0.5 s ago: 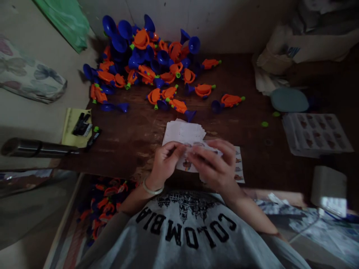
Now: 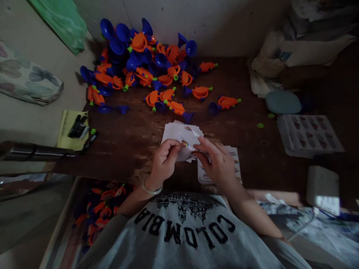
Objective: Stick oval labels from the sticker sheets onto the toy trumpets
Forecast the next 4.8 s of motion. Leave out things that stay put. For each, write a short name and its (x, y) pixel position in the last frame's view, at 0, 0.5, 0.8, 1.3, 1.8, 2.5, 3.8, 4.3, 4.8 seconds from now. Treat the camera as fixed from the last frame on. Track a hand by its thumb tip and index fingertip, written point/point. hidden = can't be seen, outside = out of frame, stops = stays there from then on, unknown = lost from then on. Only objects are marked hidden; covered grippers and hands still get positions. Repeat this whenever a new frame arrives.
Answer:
orange and blue toy trumpet: (227, 103) (227, 103) (229, 102) (180, 151) (177, 141) (177, 142) (180, 140) (182, 137) (181, 134)
oval printed sticker: (188, 145) (184, 169) (217, 82) (207, 106) (191, 146) (187, 145) (187, 143) (183, 141) hidden
oval printed sticker: hidden hidden hidden (194, 111) (222, 109) (219, 112) (221, 107) (223, 100) (204, 123)
left hand: (180, 146)/(183, 148) (182, 137)/(181, 138) (180, 140)/(182, 133) (190, 141)/(187, 135) (180, 154)/(172, 129) (187, 154)/(175, 134) (184, 151)/(175, 135) (179, 143)/(179, 131) (180, 150)/(171, 131)
right hand: (195, 151)/(198, 135) (197, 160)/(193, 156) (212, 100)/(214, 87) (189, 147)/(197, 121) (195, 141)/(233, 116) (194, 141)/(234, 117) (196, 134)/(229, 112) (202, 132)/(237, 104) unknown

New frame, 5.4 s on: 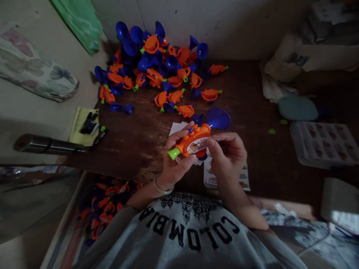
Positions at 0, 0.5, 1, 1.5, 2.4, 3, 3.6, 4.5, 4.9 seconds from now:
white sheet of oval stickers: hidden hidden (199, 149) (199, 149) (197, 139) (187, 131) (188, 135) (188, 140) (188, 141)
orange and blue toy trumpet: (196, 140) (195, 138) (195, 138) (154, 138) (140, 144) stops
oval printed sticker: (199, 146) (197, 144) (197, 143) (169, 143) (139, 143) stops
oval printed sticker: hidden hidden hidden hidden hidden hidden hidden (184, 174) (193, 92)
left hand: (195, 158)/(186, 134) (194, 151)/(187, 135) (195, 154)/(188, 138) (158, 145)/(159, 134) (186, 149)/(189, 140) (185, 143)/(181, 133) (172, 136)/(175, 130) unknown
right hand: (207, 140)/(211, 139) (206, 140)/(209, 140) (201, 138)/(215, 130) (203, 139)/(212, 121) (214, 133)/(223, 124) (201, 142)/(200, 135) (192, 161)/(185, 166) (192, 173)/(190, 173) (203, 115)/(196, 96)

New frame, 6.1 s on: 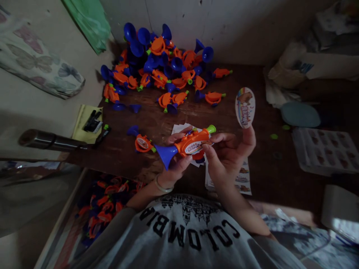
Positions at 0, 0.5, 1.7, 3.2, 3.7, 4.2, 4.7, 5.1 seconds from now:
orange and blue toy trumpet: (190, 143) (191, 143) (190, 142) (196, 144) (198, 144) (201, 143) (207, 142) (191, 141)
oval printed sticker: (245, 108) (248, 109) (237, 103) (200, 146) (198, 147) (198, 147) (197, 147) (187, 144)
left hand: (192, 158)/(182, 136) (192, 155)/(181, 136) (190, 154)/(182, 142) (192, 155)/(188, 133) (191, 156)/(188, 134) (192, 155)/(189, 139) (193, 157)/(189, 142) (181, 152)/(180, 140)
right hand: (203, 146)/(247, 124) (205, 145)/(249, 126) (202, 140)/(239, 118) (210, 142)/(215, 142) (208, 143)/(213, 143) (207, 141)/(209, 142) (206, 140)/(208, 140) (207, 131)/(227, 112)

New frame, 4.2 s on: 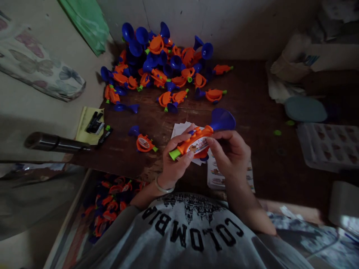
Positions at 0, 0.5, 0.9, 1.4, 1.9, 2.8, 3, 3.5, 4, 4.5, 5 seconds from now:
white sheet of oval stickers: hidden hidden (193, 141) (193, 141) (189, 139) (190, 158) (195, 152) (191, 154) (190, 166) (192, 164) (191, 163)
orange and blue toy trumpet: (197, 140) (198, 139) (186, 139) (150, 140) (155, 144) stops
oval printed sticker: (199, 145) (197, 145) (188, 142) (170, 142) (157, 142) stops
oval printed sticker: hidden hidden hidden hidden hidden hidden hidden (195, 158) (209, 131) (211, 147) (222, 118)
left hand: (193, 153)/(189, 137) (194, 156)/(189, 140) (182, 150)/(180, 138) (170, 152)/(168, 138) (186, 152)/(190, 144) (196, 142)/(199, 135) (195, 145)/(199, 138) (193, 140)/(196, 132) (196, 135)/(196, 127) (194, 136)/(198, 131) (194, 136)/(197, 130)
right hand: (207, 139)/(210, 140) (207, 138)/(209, 138) (208, 129)/(228, 109) (199, 148)/(202, 124) (202, 138)/(207, 126) (201, 147)/(196, 142) (200, 149)/(196, 148) (198, 165)/(194, 168) (204, 153)/(211, 148) (219, 147)/(221, 148) (204, 158)/(230, 138)

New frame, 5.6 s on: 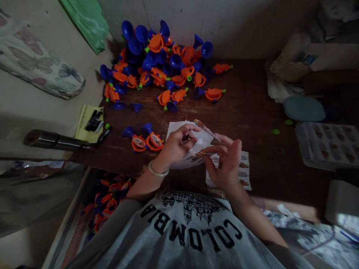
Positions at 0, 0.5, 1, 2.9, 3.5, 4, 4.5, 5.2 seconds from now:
white sheet of oval stickers: (191, 152) (191, 162) (192, 159) (198, 168) (197, 170) (190, 176) (189, 147) (192, 140)
oval printed sticker: (206, 130) (204, 127) (205, 136) (223, 135) (224, 133) (211, 153) (218, 147) (231, 138)
oval printed sticker: (193, 155) (192, 156) hidden (197, 156) (196, 157) (194, 162) (198, 163) (206, 164)
left hand: (197, 139)/(199, 132) (194, 135)/(194, 127) (200, 140)/(198, 135) (200, 134)/(195, 131) (198, 133)/(190, 132) (198, 138)/(189, 135) (207, 130)/(210, 127) (170, 101)/(163, 95)
right hand: (204, 155)/(235, 138) (202, 154)/(232, 133) (203, 155)/(233, 144) (207, 153)/(233, 143) (204, 156)/(218, 151) (201, 165)/(206, 156) unknown

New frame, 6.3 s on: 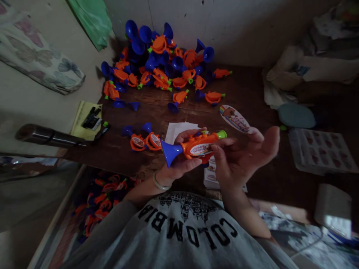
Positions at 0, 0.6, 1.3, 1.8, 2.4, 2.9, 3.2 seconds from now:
orange and blue toy trumpet: (198, 146) (200, 144) (209, 141) (211, 140) (205, 142) (207, 141) (209, 141)
oval printed sticker: (235, 120) (234, 121) (237, 119) (242, 101) (211, 128) (205, 149) (205, 149)
left hand: (199, 164)/(194, 132) (197, 155)/(193, 131) (202, 156)/(199, 137) (198, 151)/(194, 132) (206, 160)/(200, 132) (201, 159)/(200, 131) (201, 161)/(201, 131)
right hand: (211, 146)/(274, 131) (212, 147)/(277, 132) (210, 145)/(277, 133) (212, 142)/(279, 118) (199, 171)/(259, 139) (214, 147)/(235, 122) (214, 146)/(233, 123)

